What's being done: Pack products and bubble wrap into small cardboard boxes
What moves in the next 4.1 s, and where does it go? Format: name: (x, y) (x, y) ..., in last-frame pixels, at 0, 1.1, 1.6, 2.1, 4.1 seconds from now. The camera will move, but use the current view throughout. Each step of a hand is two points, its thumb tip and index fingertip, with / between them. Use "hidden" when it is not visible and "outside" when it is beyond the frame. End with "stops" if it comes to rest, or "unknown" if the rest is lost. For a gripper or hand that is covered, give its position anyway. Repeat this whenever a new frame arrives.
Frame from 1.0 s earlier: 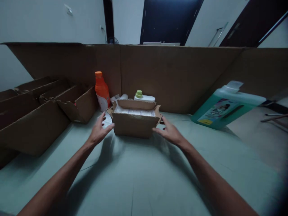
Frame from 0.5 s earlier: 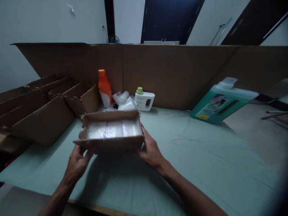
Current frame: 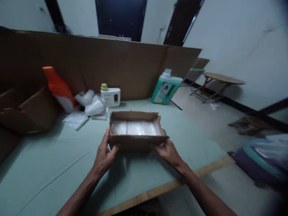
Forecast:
cardboard box with bubble-wrapped contents: (136, 131) (192, 109) (174, 107) stops
cardboard box with flat red packets: (32, 112) (32, 112) (32, 112) (32, 112) (106, 132)
left hand: (119, 141)/(111, 126) (159, 151)/(160, 141) (163, 150)/(161, 140) (90, 137)/(90, 129) (93, 156)/(83, 136)
right hand: (156, 143)/(158, 132) (188, 122)/(207, 115) (169, 136)/(169, 131) (126, 156)/(119, 148) (128, 141)/(129, 133)

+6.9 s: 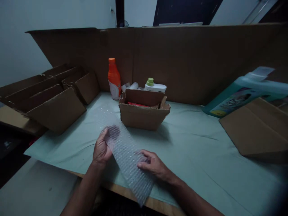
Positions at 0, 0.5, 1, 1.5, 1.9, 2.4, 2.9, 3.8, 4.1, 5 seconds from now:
bubble wrap strip: (126, 156) (133, 167) (137, 166) (134, 164) (132, 165) (128, 176) (130, 162) (135, 158) (136, 161) (131, 157)
left hand: (109, 129)/(109, 129) (125, 136)/(126, 135) (132, 156)/(134, 144) (140, 188)/(144, 171) (129, 156)/(134, 151) (129, 157)/(134, 151) (129, 185)/(132, 174) (130, 171)/(132, 163) (130, 177)/(134, 169) (130, 167)/(130, 154)
right hand: (139, 163)/(135, 152) (142, 197)/(140, 188) (160, 177)/(153, 170) (138, 137)/(133, 131) outside (129, 208)/(124, 202) (136, 161)/(135, 158) (141, 185)/(139, 175) (145, 181)/(141, 174) (140, 171)/(138, 164)

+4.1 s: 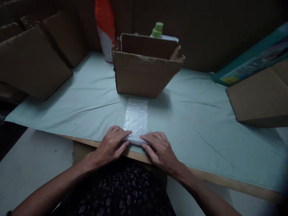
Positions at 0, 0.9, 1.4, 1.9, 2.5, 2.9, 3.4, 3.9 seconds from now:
cardboard box with flat red packets: (145, 67) (145, 67) (145, 67) (145, 67) (151, 68) (148, 71) stops
bubble wrap strip: (136, 123) (131, 120) (131, 123) (132, 128) (163, 121) (181, 36) (140, 64) (132, 71)
left hand: (128, 140)/(133, 133) (128, 131)/(128, 120) (128, 122)/(127, 113) (130, 130)/(126, 112) (131, 68)/(139, 51) (127, 77)/(136, 74) (127, 81)/(135, 76) (128, 77)/(135, 73)
right hand: (143, 142)/(140, 137) (139, 134)/(136, 128) (136, 133)/(135, 123) (137, 135)/(136, 121) (166, 127)/(164, 124) (188, 44)/(185, 47) (142, 64)/(140, 64) (135, 70)/(129, 71)

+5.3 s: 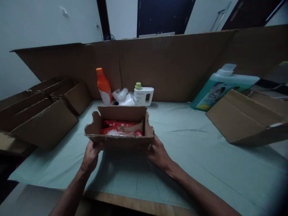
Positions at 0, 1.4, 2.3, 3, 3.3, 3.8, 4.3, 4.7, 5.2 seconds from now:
cardboard box with flat red packets: (122, 129) hidden hidden hidden hidden (236, 149) stops
cardboard box with red snack bag: (45, 123) (45, 123) (45, 123) (66, 128) (119, 146) (129, 125) (123, 115) (125, 114) (122, 114)
curled bubble wrap strip: (123, 94) (123, 94) (123, 94) (123, 94) (123, 94) (123, 94) (123, 94) (121, 93) (165, 124)
left hand: (101, 138)/(101, 132) (244, 198)/(242, 180) (132, 183)/(137, 169) (47, 139)/(51, 139) (92, 160)/(79, 138) (113, 140)/(111, 131) (109, 128)/(108, 122) (109, 129)/(109, 124) (109, 129)/(108, 125)

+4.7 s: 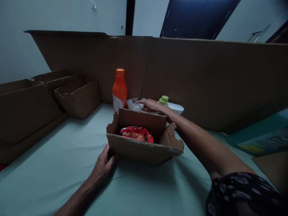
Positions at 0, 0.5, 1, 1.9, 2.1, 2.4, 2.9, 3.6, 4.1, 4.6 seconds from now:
cardboard box with red snack bag: (142, 139) (139, 139) (142, 138) (151, 132) (149, 132) (151, 135) (149, 137) stops
curled bubble wrap strip: (140, 105) (200, 170) (219, 202) (219, 202) (219, 202) (219, 202) (220, 205) outside outside outside
left hand: (116, 154)/(116, 145) (115, 155)/(115, 146) (120, 153)/(120, 142) (120, 145)/(115, 131) (119, 146)/(112, 131) (120, 147)/(112, 132) (118, 146)/(111, 130) outside/(153, 198) outside outside
right hand: (142, 107)/(138, 104) (218, 179)/(207, 159) (156, 157)/(157, 142) (162, 157)/(162, 143) (162, 158)/(163, 143) (167, 171)/(162, 149) outside outside (165, 208)/(166, 194) outside

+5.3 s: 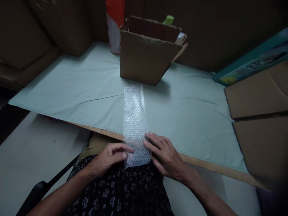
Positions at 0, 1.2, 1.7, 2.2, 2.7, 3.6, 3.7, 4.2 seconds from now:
curled bubble wrap strip: (136, 126) (134, 108) (134, 110) (136, 110) (139, 115) (149, 113) (151, 114) hidden
left hand: (129, 153)/(133, 151) (128, 131)/(134, 127) (129, 124)/(132, 120) (129, 122)/(131, 114) (132, 118)/(134, 110) (140, 93)/(140, 70) (139, 55)/(143, 27) (136, 62)/(139, 60)
right hand: (154, 153)/(143, 140) (144, 130)/(137, 126) (143, 130)/(141, 124) (142, 128)/(140, 120) (143, 127)/(142, 118) (154, 114)/(151, 118) (157, 114)/(154, 118) unknown

